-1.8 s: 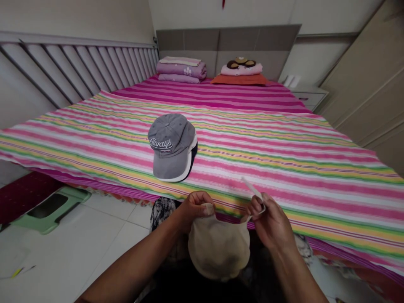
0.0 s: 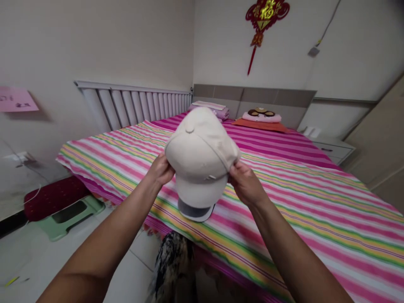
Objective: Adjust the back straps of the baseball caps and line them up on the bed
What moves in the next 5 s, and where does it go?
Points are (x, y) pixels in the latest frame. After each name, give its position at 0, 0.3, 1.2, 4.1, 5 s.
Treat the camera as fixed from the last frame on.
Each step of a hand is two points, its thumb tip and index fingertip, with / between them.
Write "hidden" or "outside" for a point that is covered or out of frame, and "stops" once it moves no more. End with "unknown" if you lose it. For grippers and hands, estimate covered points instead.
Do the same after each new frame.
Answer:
beige baseball cap: (201, 157) (197, 180) (200, 182) (206, 186) (204, 184)
left hand: (180, 153)/(182, 147) (186, 170)/(186, 170) (183, 172)/(192, 177) unknown
right hand: (229, 167)/(223, 165) (214, 172)/(215, 181) unknown

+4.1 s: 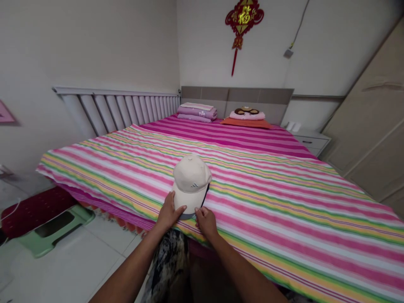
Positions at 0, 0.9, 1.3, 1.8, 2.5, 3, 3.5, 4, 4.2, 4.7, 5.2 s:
beige baseball cap: (191, 183) (190, 181) (190, 183) (190, 183) (190, 183) (190, 183) (188, 164) (226, 217) (230, 226) (234, 264) (232, 283)
right hand: (196, 208)/(198, 216) (194, 215)/(194, 222) (206, 270)/(200, 275) (218, 274)/(230, 288) (287, 212)/(268, 224) (210, 219)/(211, 219) (216, 209)/(211, 212) (264, 214)/(251, 205) (269, 230)/(254, 219) (267, 270)/(256, 256) (269, 274)/(262, 268)

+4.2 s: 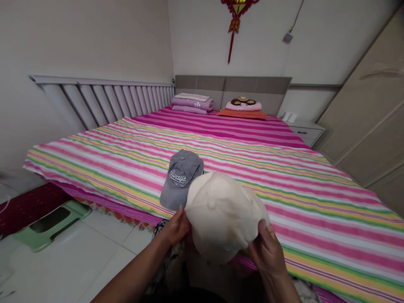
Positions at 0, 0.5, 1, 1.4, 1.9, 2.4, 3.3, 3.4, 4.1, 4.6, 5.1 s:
beige baseball cap: (222, 215) (225, 250) (222, 267) (222, 272) (226, 278) (227, 279) (222, 269) stops
left hand: (185, 203)/(196, 209) (200, 210)/(206, 207) (211, 225)/(211, 220) (215, 224)/(218, 224) (223, 224)/(227, 222) (225, 237)/(225, 221) (218, 227)/(219, 216) (218, 227)/(219, 215) (220, 230)/(221, 216) (224, 236)/(224, 219) (224, 234)/(224, 219)
right hand: (258, 218)/(245, 207) (254, 254)/(245, 242) (256, 258)/(251, 252) (268, 250)/(259, 250) (270, 233)/(262, 226) (260, 222)/(259, 231) (242, 232)/(248, 245) (241, 232)/(247, 245) (237, 234)/(240, 245) (234, 230)/(234, 236) (232, 225)/(237, 236)

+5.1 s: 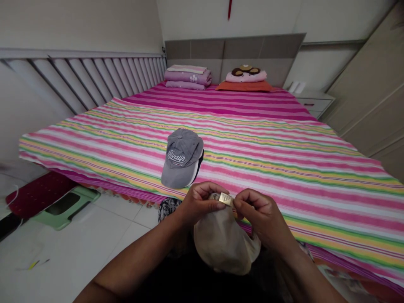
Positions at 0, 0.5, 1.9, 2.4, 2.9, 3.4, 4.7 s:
left hand: (225, 207)/(225, 193) (225, 206)/(224, 193) (226, 203)/(226, 192) (226, 202)/(224, 191) (225, 204)/(224, 192) (225, 206)/(223, 193) (224, 197)/(220, 196)
right hand: (232, 199)/(237, 209) (232, 200)/(237, 208) (229, 197)/(232, 205) (230, 198)/(234, 207) (230, 200)/(234, 206) (231, 199)/(234, 207) (230, 205)/(230, 202)

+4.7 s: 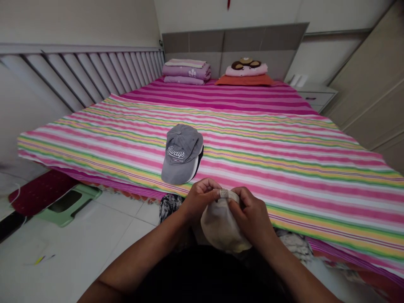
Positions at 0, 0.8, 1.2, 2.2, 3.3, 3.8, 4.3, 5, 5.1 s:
beige baseball cap: (224, 225) (228, 232) (228, 231) (230, 230) (229, 230) (230, 234) stops
left hand: (224, 192)/(220, 191) (225, 205)/(225, 205) (225, 206)/(225, 205) (226, 211)/(221, 203) (229, 209)/(235, 199) (228, 209)/(235, 196) (232, 208)/(229, 204) (227, 203)/(220, 207) (226, 204)/(218, 206)
right hand: (230, 200)/(230, 197) (229, 205)/(228, 211) (229, 205)/(231, 213) (237, 202)/(242, 211) (239, 204)/(241, 206) (240, 207)/(245, 211) (240, 211)/(242, 209) (238, 217)/(232, 207) (237, 218)/(233, 208)

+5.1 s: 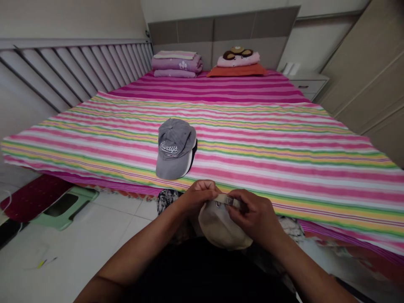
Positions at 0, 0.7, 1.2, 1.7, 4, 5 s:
left hand: (218, 194)/(211, 197) (220, 192)/(221, 190) (220, 194)/(218, 199) (218, 191)/(220, 195) unknown
right hand: (230, 206)/(225, 197) (230, 205)/(225, 199) (239, 198)/(233, 205) (247, 188)/(248, 193) unknown

